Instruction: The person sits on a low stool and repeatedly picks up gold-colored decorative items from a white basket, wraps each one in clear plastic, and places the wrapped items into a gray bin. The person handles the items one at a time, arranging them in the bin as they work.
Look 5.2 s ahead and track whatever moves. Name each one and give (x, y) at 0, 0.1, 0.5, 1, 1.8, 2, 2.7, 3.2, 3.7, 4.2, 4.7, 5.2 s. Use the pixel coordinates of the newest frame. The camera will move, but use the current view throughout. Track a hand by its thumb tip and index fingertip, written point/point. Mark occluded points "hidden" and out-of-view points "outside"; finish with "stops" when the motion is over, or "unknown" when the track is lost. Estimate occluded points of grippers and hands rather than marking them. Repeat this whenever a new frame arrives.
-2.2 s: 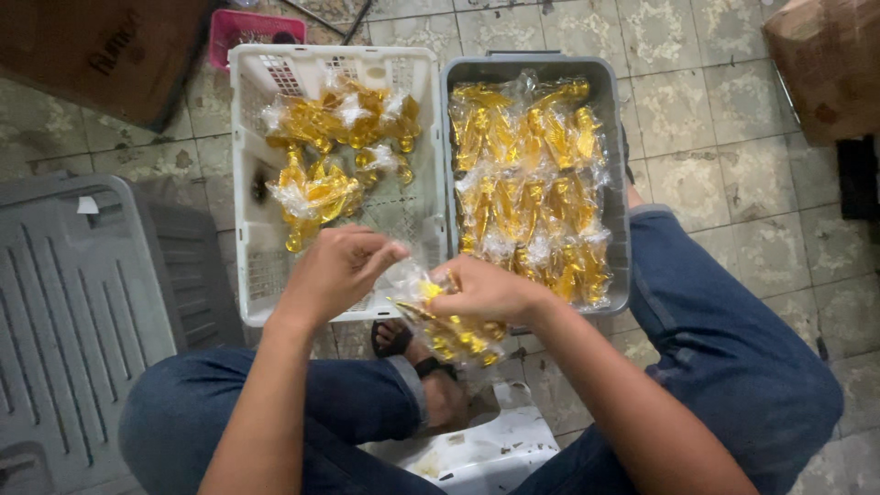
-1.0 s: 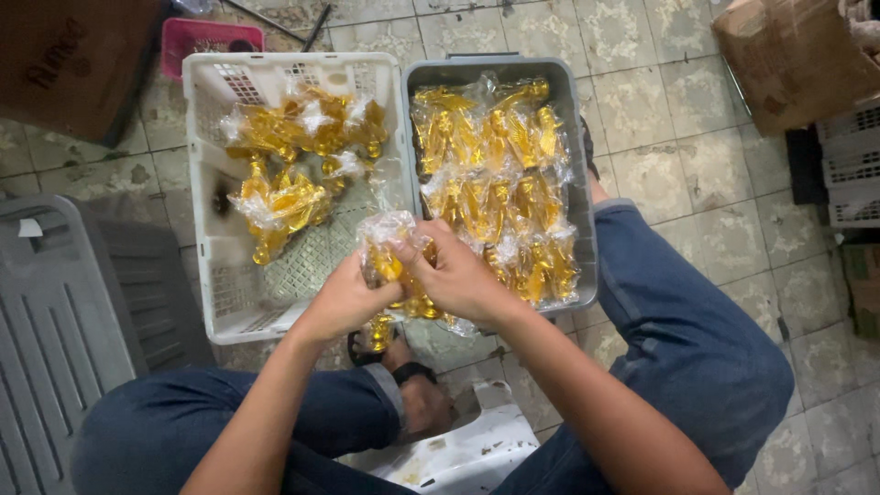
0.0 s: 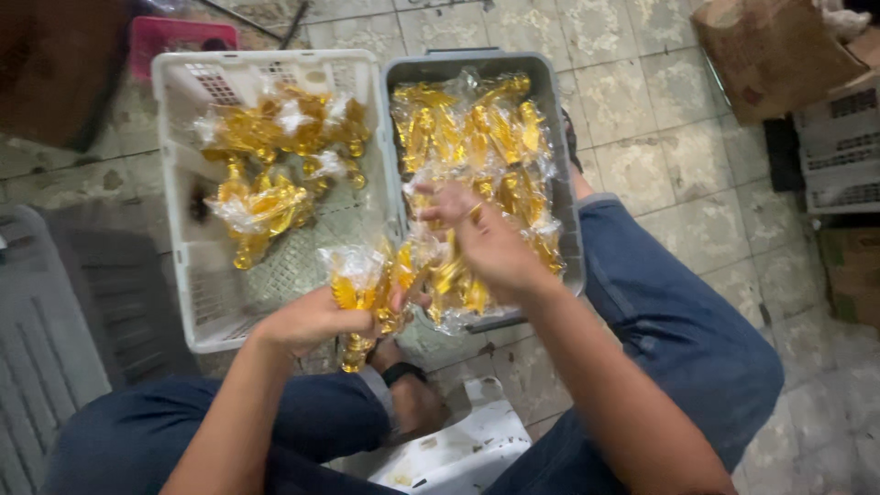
plastic-wrapped gold winged figurine: (357, 300) (355, 288) (363, 265) (361, 263) (361, 260) (365, 260) (361, 261) (356, 260) (355, 278) (419, 314) (344, 264) (326, 251)
plastic-wrapped gold winged figurine: (451, 261) (505, 219) (585, 179) (521, 200) (523, 205) (523, 207) (523, 204) (528, 198) (528, 198) (528, 198) (528, 198) hidden
plastic-wrapped gold winged figurine: (401, 275) (399, 262) (390, 236) (388, 232) (388, 231) (391, 231) (387, 232) (381, 234) (405, 254) (447, 303) (465, 258) (541, 213)
left hand: (382, 335)/(406, 308) (384, 325)/(401, 300) (387, 302)/(397, 273) (390, 294)/(399, 271) (389, 295)/(402, 264) (392, 292)/(407, 261) (385, 301)/(395, 273) (384, 300)/(397, 269) (381, 306)/(395, 279) (425, 346)/(429, 299) (398, 283)/(391, 262) (364, 258)/(357, 239)
right hand: (450, 193)/(417, 189) (498, 224)/(483, 169) (555, 190)/(586, 146) (499, 202)/(508, 179) (513, 216)/(507, 193) (510, 213)/(504, 192) (507, 213)/(512, 203) (486, 201)/(496, 175) (421, 266)/(417, 241) (425, 249)/(409, 263) (456, 228)/(447, 223) (528, 195)/(528, 184)

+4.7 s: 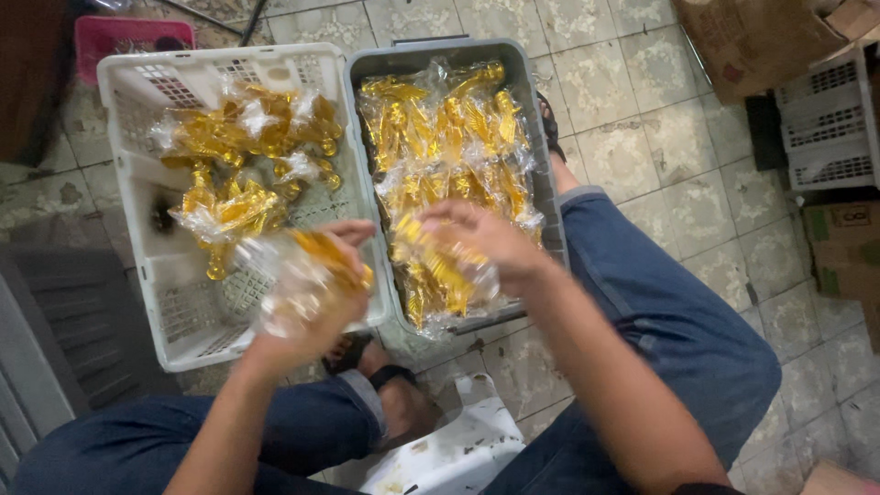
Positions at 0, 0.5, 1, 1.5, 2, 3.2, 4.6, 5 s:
plastic-wrapped gold winged figurine: (309, 275) (293, 261) (299, 257) (300, 257) (302, 256) (341, 283) (318, 264) (316, 264)
plastic-wrapped gold winged figurine: (440, 261) (521, 207) stops
plastic-wrapped gold winged figurine: hidden hidden hidden hidden hidden (349, 288) (484, 179) (486, 194)
left hand: (369, 292)/(361, 270) (335, 266)/(326, 246) (342, 267)/(335, 245) (345, 271)/(340, 248) (345, 265)/(341, 245) (362, 292)/(329, 330) (354, 259)/(337, 267) (357, 261)/(340, 277)
right hand: (430, 229)/(422, 224) (508, 188)/(507, 177) (510, 206)/(505, 182) (506, 212)/(506, 185) (530, 177)/(544, 154) (349, 331)/(364, 309) (463, 207)/(473, 165) (473, 210)/(502, 173)

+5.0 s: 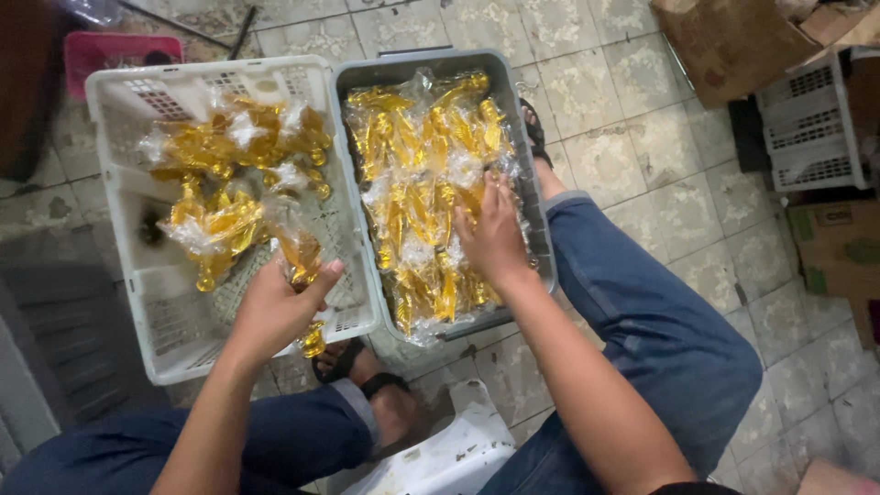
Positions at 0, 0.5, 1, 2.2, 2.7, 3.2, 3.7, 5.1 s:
plastic-wrapped gold winged figurine: (303, 272) (304, 271) (305, 271) (306, 270) (307, 269) (305, 269) (308, 270) (333, 284)
plastic-wrapped gold winged figurine: (472, 199) (472, 198) (593, 141) (523, 172) (515, 191) stops
left hand: (343, 268)/(327, 284) (340, 272)/(328, 287) (340, 269)/(328, 288) (341, 268)/(331, 283) (340, 267)/(330, 283) (339, 267)/(329, 280) (339, 268)/(329, 281) (364, 283)/(360, 282)
right hand: (459, 215)/(486, 178) (461, 211)/(489, 178) (556, 151)/(585, 144) (509, 198)/(535, 182) (522, 199)/(525, 183) (520, 202)/(519, 192) (520, 204)/(516, 189) (535, 241)/(549, 224)

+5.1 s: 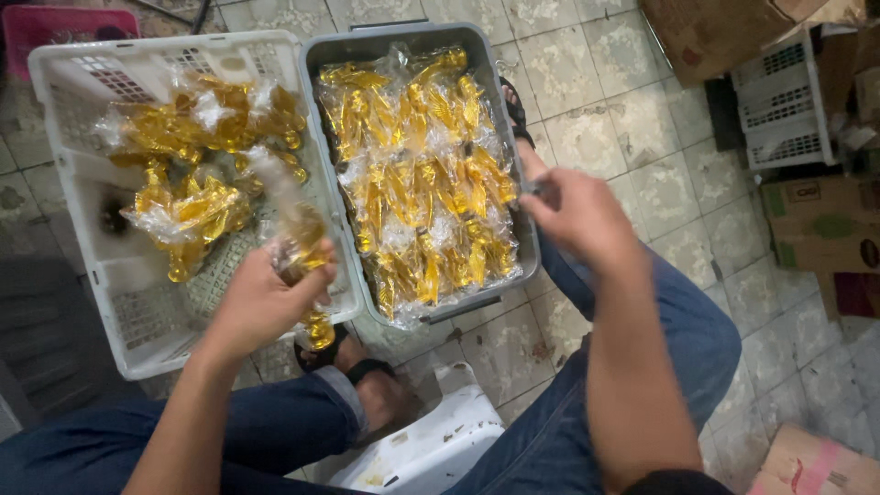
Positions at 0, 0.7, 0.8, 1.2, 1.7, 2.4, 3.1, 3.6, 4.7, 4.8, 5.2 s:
plastic-wrapped gold winged figurine: (309, 268) (361, 310) (350, 302) (305, 264) (313, 267) (311, 267) (310, 270) (309, 269) (302, 273) stops
plastic-wrapped gold winged figurine: (296, 220) (401, 287) (399, 280) (528, 227) (509, 228) (514, 241) (506, 244) (500, 248) (493, 255) stops
left hand: (342, 266)/(338, 266) (422, 302)/(402, 286) (402, 277)/(384, 279) (341, 229)/(335, 241) (346, 233)/(338, 243) (346, 233)/(338, 245) (346, 235)/(339, 245) (345, 235)/(336, 245) (337, 238)/(331, 250) stops
right hand: (517, 219)/(531, 203) (406, 295)/(387, 260) (409, 294)/(390, 249) (531, 235)/(544, 225) (509, 231)/(520, 223) (514, 244)/(519, 223) (510, 244)/(512, 239) (512, 256)/(508, 234) (495, 180)/(495, 159) (484, 190)/(488, 176) (471, 204)/(467, 187)

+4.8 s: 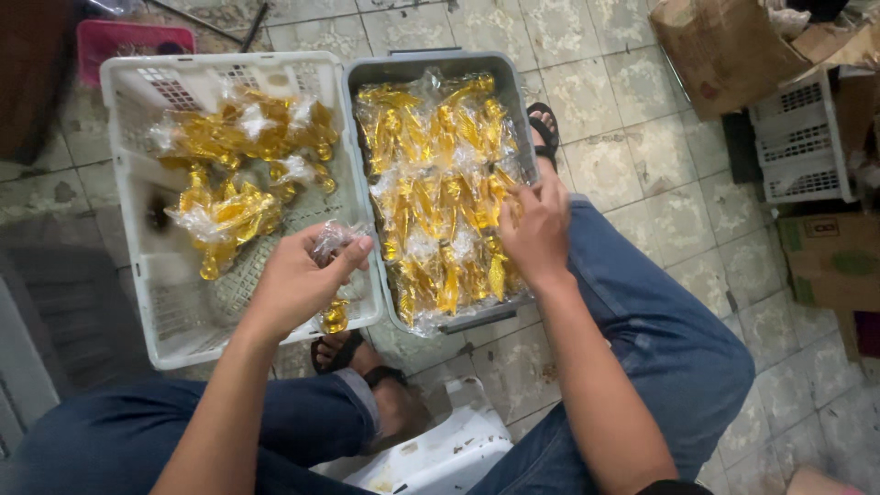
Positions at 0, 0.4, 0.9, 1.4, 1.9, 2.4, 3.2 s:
plastic-wrapped gold winged figurine: (334, 274) (334, 273) (340, 272) (344, 279) (322, 284) (325, 305) (445, 150)
left hand: (367, 242)/(362, 255) (366, 243)/(360, 252) (366, 232)/(367, 249) (327, 210)/(368, 233) (258, 198)/(293, 203) (217, 217)/(243, 199) (394, 310)/(385, 256)
right hand: (506, 209)/(511, 195) (492, 221)/(489, 205) (491, 215)/(489, 207) (413, 249)/(404, 226) (339, 323)/(338, 296) (342, 313)/(330, 303) (447, 177)/(458, 171)

